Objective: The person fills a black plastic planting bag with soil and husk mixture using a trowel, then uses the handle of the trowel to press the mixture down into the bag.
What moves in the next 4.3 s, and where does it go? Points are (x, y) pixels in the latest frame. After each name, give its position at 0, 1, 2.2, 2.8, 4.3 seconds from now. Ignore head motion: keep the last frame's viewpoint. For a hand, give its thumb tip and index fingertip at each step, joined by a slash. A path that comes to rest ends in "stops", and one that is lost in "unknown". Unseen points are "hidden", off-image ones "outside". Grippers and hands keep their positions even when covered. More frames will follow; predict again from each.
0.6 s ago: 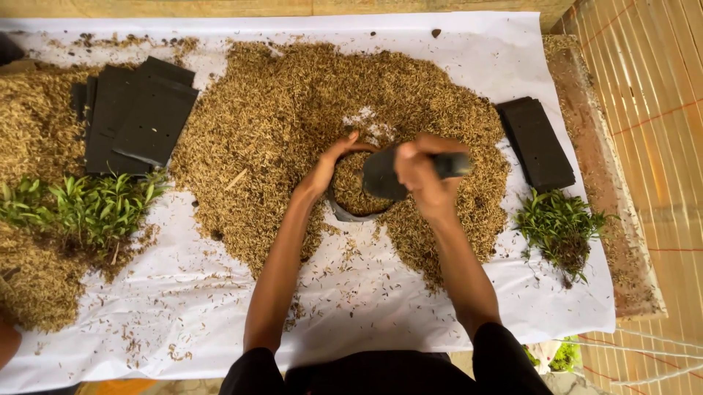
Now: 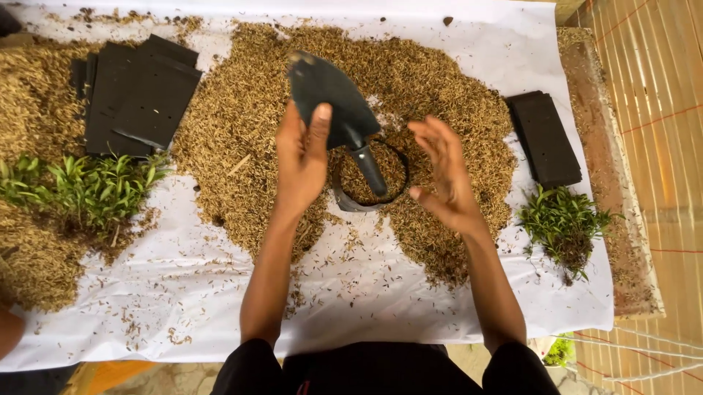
black hand trowel: (338, 112) (421, 182) (410, 201) (368, 234) (408, 126)
open black planting bag filled with husk mix: (371, 176) (369, 207) (368, 180) (371, 176) (371, 181)
left hand: (327, 107)/(341, 98) (381, 120)/(414, 147) (358, 120)/(384, 134) (361, 123)/(384, 133) (366, 129)/(376, 127)
right hand: (407, 188)/(427, 117) (386, 190)/(383, 180) (379, 191)/(370, 187) (353, 234)/(349, 206) (383, 130)/(380, 126)

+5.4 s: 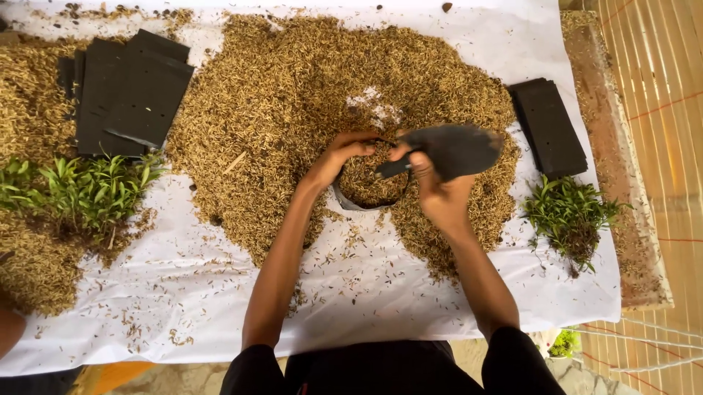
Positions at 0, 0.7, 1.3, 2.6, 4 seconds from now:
black hand trowel: (446, 151) (426, 133) (429, 100) (390, 151) (445, 137)
left hand: (372, 150)/(384, 133) (368, 146)/(382, 129) (353, 123)/(365, 123) (379, 146)/(374, 131) (369, 152)/(381, 133)
right hand: (414, 148)/(402, 146) (411, 128)/(399, 129) (400, 104)/(384, 109) (366, 153)/(353, 148) (416, 133)/(402, 135)

